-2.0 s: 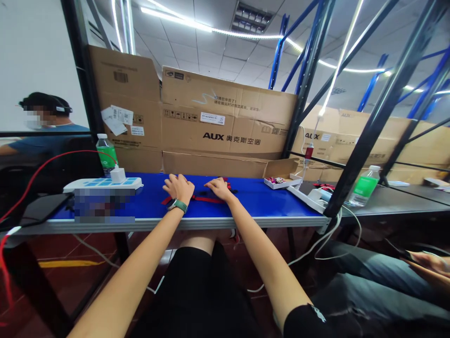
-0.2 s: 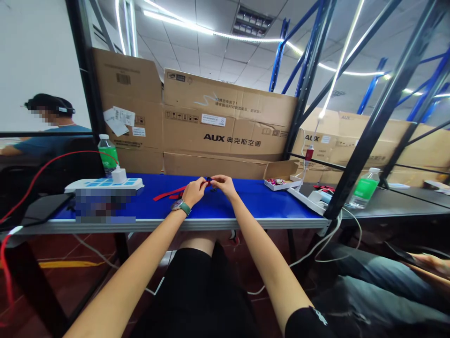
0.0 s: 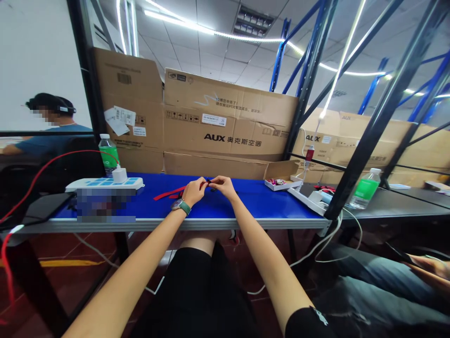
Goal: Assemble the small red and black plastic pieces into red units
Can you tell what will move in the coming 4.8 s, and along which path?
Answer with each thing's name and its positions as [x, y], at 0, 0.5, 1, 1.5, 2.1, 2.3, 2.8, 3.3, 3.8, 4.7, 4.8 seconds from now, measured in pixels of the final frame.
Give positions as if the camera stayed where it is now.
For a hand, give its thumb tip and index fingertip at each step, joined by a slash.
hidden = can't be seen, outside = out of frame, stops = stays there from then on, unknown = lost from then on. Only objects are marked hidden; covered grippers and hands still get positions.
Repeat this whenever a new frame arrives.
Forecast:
red webbing strap: [206, 184] [208, 187] [207, 187] [219, 190] [209, 184] [207, 181] [208, 184] stops
small black plastic buckle: [209, 180] [209, 186] [211, 186] [206, 193] hidden hidden hidden hidden hidden hidden hidden
left hand: [207, 184]/[207, 185] [207, 186]/[209, 188] [210, 189]/[211, 183] [208, 197]/[208, 192] [205, 184]/[207, 182] [203, 180]/[205, 179] [206, 181]/[207, 182] stops
right hand: [209, 185]/[211, 183] [207, 187]/[211, 187] [210, 184]/[213, 186] [228, 180]/[229, 177] [215, 182]/[211, 181] [210, 183]/[207, 181] [209, 182]/[207, 183] [209, 184]/[208, 186] [209, 182]/[209, 184] stops

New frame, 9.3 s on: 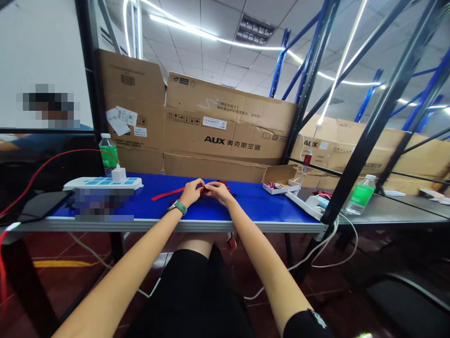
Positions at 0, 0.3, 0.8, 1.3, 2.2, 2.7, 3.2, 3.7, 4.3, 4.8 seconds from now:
red webbing strap: [169, 193] [169, 193] [169, 193] [169, 193] [161, 201] [169, 206] [211, 200] [201, 197] [203, 192] [208, 188]
left hand: [203, 187]/[205, 187] [202, 182]/[202, 181] [199, 182]/[198, 184] [196, 182]/[197, 181] [189, 193]/[186, 191] [205, 195]/[211, 195] [207, 196]/[214, 194] [196, 185]/[198, 181] [193, 182]/[193, 179] [193, 183]/[197, 179]
right hand: [207, 186]/[207, 186] [210, 182]/[210, 181] [208, 184]/[207, 184] [209, 184]/[208, 183] [201, 198]/[201, 193] [228, 193]/[231, 191] [219, 183]/[218, 179] [203, 198]/[203, 192] [207, 196]/[200, 192] [210, 189]/[208, 185]

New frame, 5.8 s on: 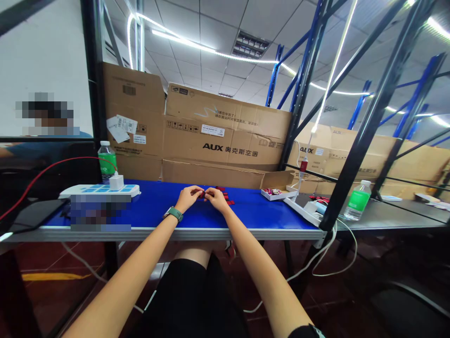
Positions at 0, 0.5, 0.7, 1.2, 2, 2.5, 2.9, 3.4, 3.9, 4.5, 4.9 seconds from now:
black plastic buckle piece: [202, 192] hidden hidden hidden hidden hidden hidden hidden [197, 190] [191, 189] [190, 190]
left hand: [202, 192]/[204, 191] [203, 194]/[202, 194] [203, 194]/[203, 193] [203, 194]/[203, 193] [206, 199]/[205, 193] [206, 199]/[205, 194] [203, 196]/[203, 192] [205, 195]/[205, 193] [200, 193]/[201, 188] [194, 192]/[197, 187] [189, 194]/[195, 190]

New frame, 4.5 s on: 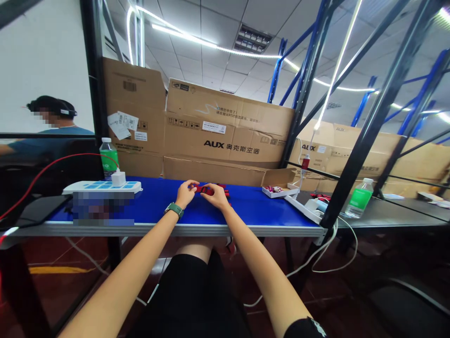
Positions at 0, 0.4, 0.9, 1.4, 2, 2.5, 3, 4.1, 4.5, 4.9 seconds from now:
red webbing strap: [204, 190] [202, 191] [207, 206] [211, 206] [172, 202] [170, 205] [170, 205] [175, 204] [207, 198] [213, 198]
small black plastic buckle: hidden hidden hidden [212, 191] [211, 188] [207, 190] [203, 190] [205, 195] [203, 197] [201, 199]
left hand: [196, 189]/[199, 184] [190, 191]/[196, 187] [200, 197]/[205, 198] [209, 205]/[207, 203] [207, 200]/[206, 199] [201, 194]/[203, 193] [199, 191]/[200, 190] [205, 200]/[205, 196] stops
right hand: [201, 194]/[202, 187] [199, 197]/[201, 190] [214, 198]/[211, 197] [214, 194]/[212, 191] [213, 188]/[211, 187] [209, 190]/[207, 191] [205, 195]/[203, 194] [209, 197]/[208, 195] [216, 191]/[215, 187] [226, 189]/[226, 183]

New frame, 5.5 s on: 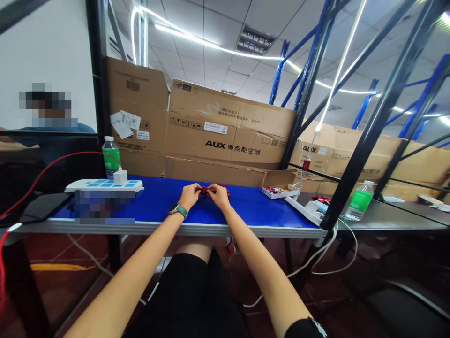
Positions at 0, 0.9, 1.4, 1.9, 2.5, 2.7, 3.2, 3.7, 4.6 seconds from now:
left hand: [200, 191]/[203, 190] [204, 190]/[206, 189] [204, 190]/[207, 191] [206, 193]/[209, 193] [211, 196]/[206, 193] [207, 189]/[202, 188] stops

